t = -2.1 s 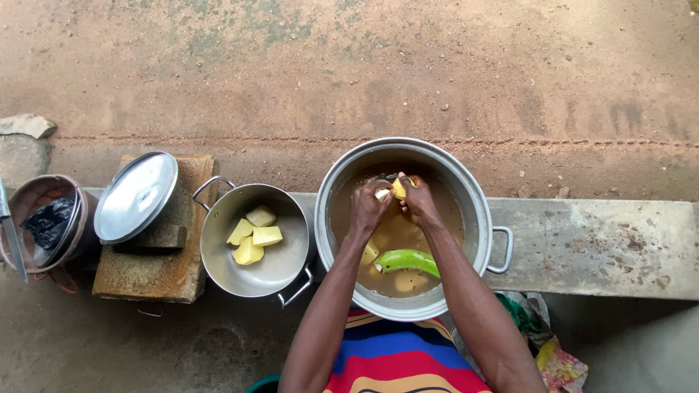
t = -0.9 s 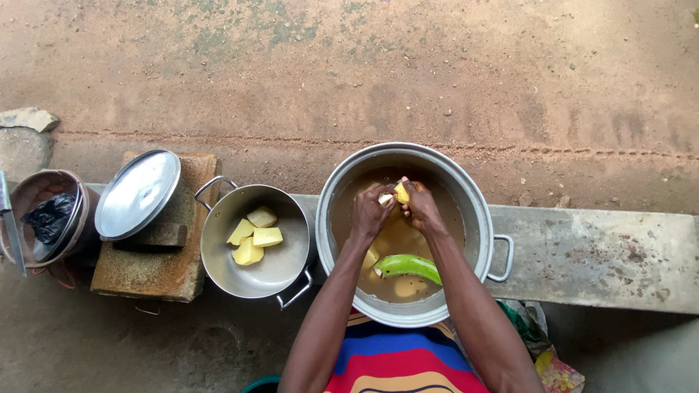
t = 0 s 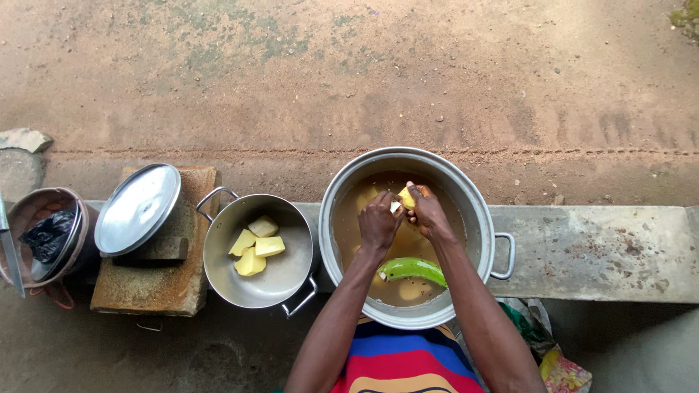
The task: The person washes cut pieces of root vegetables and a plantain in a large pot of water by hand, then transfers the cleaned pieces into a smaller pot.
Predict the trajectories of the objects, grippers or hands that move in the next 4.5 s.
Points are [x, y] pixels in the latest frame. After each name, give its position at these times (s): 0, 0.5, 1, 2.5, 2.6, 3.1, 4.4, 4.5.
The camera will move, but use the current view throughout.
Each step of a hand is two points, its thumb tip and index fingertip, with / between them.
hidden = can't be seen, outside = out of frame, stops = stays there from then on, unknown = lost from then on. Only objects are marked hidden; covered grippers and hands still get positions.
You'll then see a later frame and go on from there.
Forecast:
pale rectangular root vegetable chunk: [394, 206] [391, 209] [390, 205] [389, 205] [383, 203] [374, 217] [377, 208] [373, 206]
left hand: [404, 210]/[398, 201] [403, 208]/[401, 205] [399, 206]/[398, 201] [399, 204]/[395, 201] [392, 199]/[391, 198] [363, 198]/[378, 204] [369, 193]/[381, 200] [361, 190]/[379, 201]
right hand: [409, 186]/[407, 192] [414, 188]/[410, 195] [413, 192]/[409, 195] [405, 192]/[402, 200] [402, 194]/[406, 196] [414, 196]/[415, 209] [412, 196]/[413, 200] [406, 190]/[404, 196]

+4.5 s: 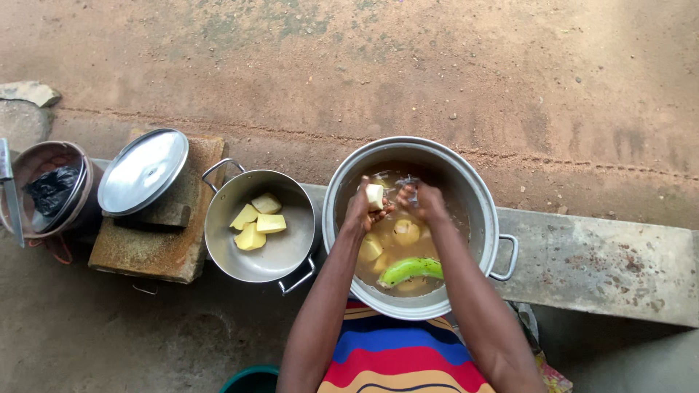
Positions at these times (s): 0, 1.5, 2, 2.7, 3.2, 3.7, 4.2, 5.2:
pale rectangular root vegetable chunk: [375, 196] [408, 193] [396, 201] [286, 206] [288, 202] [295, 211] stops
left hand: [363, 180]/[381, 192] [376, 227]/[391, 184] [353, 191]/[362, 173] [277, 211]/[273, 201] [269, 212]/[270, 199] [317, 202]/[321, 163] [390, 196]/[380, 191] [385, 201]/[380, 200]
right hand: [409, 184]/[406, 190] [394, 207]/[417, 179] [410, 192]/[396, 192] [290, 206]/[295, 194] [295, 208]/[297, 198] [312, 205]/[316, 191] [442, 198]/[447, 194] [401, 221]/[409, 229]

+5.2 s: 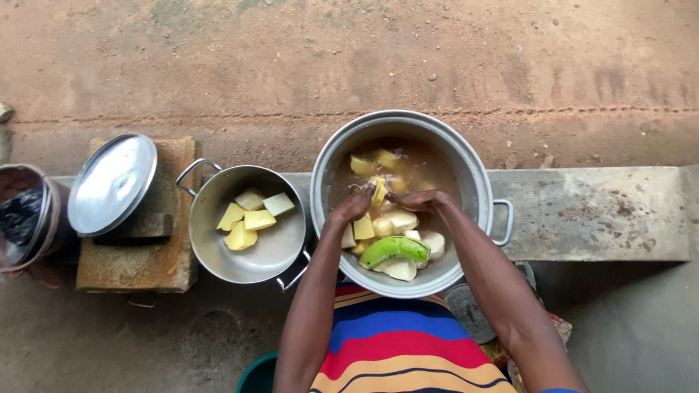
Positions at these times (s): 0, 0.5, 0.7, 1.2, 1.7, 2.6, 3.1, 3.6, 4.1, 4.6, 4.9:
rounded cream root vegetable chunk: hidden hidden hidden [361, 179] [358, 185] [366, 198] [367, 196] [368, 196] [362, 197] [365, 194] [373, 187]
left hand: [373, 186]/[367, 184] [375, 187]/[371, 187] [369, 193]/[357, 188] [346, 168]/[362, 167] [344, 182]/[363, 178] [360, 179]/[367, 177] [357, 176]/[367, 184] [356, 176]/[370, 183] [350, 181]/[364, 184] [353, 179]/[365, 174] [358, 176]/[367, 177]
right hand: [392, 204]/[401, 210] [389, 206]/[388, 198] [384, 188]/[400, 200] [395, 180]/[384, 165] [385, 184]/[376, 188] [377, 185]/[372, 192] [374, 196]/[382, 189] [390, 177]/[389, 188] [413, 184]/[406, 186] [369, 202]/[363, 189] [374, 188]/[375, 171]

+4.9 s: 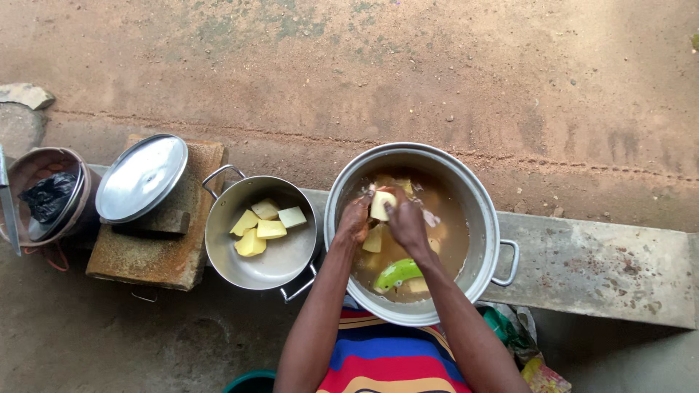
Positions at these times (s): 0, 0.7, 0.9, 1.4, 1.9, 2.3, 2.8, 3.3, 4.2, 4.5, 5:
rounded cream root vegetable chunk: [382, 205] [397, 210] [369, 210] [289, 244] [276, 265] [263, 257] stops
small white cylindrical root chunk: hidden hidden hidden hidden hidden hidden hidden hidden [380, 229] [381, 215] [381, 194]
left hand: [370, 192]/[378, 194] [392, 209]/[392, 198] [355, 210]/[358, 203] [261, 255]/[262, 246] [245, 249]/[252, 241] [288, 227]/[303, 225] [403, 206]/[387, 216] [389, 209]/[380, 211] [390, 219]/[377, 213] [378, 191]/[385, 206] [371, 177]/[382, 183]
right hand: [385, 205]/[388, 190] [395, 206]/[411, 186] [372, 203]/[378, 194] [285, 230]/[292, 223] [279, 260]/[284, 244] [337, 217]/[334, 220] [444, 209]/[446, 209] [422, 232]/[421, 231] [427, 255]/[426, 240] [420, 265]/[414, 248] [410, 201]/[406, 197]

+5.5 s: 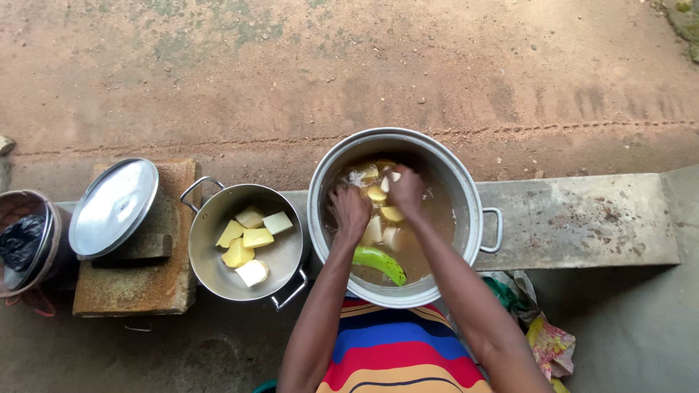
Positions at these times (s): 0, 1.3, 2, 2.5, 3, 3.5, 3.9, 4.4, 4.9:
small white cylindrical root chunk: hidden [367, 192] [358, 190] [376, 188] [365, 187] [373, 188] [382, 182] [310, 206] [276, 253]
left hand: [363, 204]/[357, 191] [362, 174]/[368, 177] [346, 177]/[356, 174] [365, 174]/[376, 173] [358, 172]/[365, 177] [359, 175]/[366, 178] [366, 179]/[377, 174] [303, 206]/[303, 193] [277, 252]/[268, 262]
right hand: [385, 172]/[394, 174] [370, 175]/[367, 178] [364, 187]/[361, 188] [376, 169]/[386, 157] [396, 181]/[396, 195] [370, 203]/[372, 172] [375, 195]/[383, 174] [328, 201]/[323, 175] [353, 200]/[349, 195]

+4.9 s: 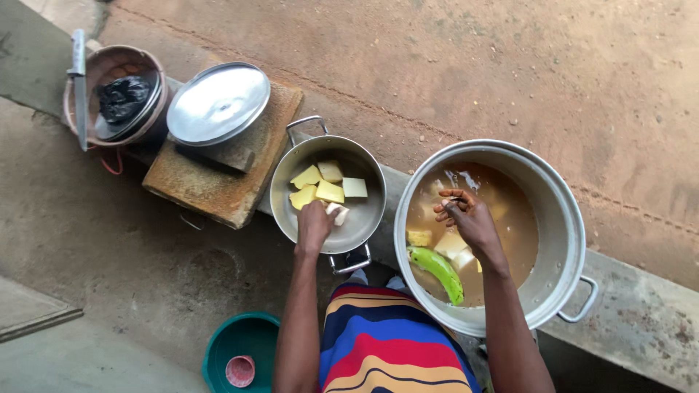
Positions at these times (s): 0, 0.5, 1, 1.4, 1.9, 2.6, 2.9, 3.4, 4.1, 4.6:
cream root vegetable wedge: hidden hidden hidden hidden hidden hidden [474, 203] [464, 212] [444, 226] [452, 236]
left hand: [341, 214]/[327, 219] [409, 167]/[447, 174] [465, 175]/[484, 187] [460, 190]/[448, 184] [437, 220]/[429, 213] [444, 197]/[431, 188] [437, 187]/[446, 189] [437, 186]/[444, 188] [433, 189]/[435, 195] [463, 192]/[468, 190]
right hand: [445, 202]/[441, 195] [452, 214]/[455, 202] [514, 229]/[508, 222] [601, 191]/[604, 186] [455, 250]/[448, 230] [466, 204]/[466, 207] [483, 188]/[475, 194] [480, 186]/[475, 186] [459, 201]/[450, 212] [447, 208]/[447, 205]

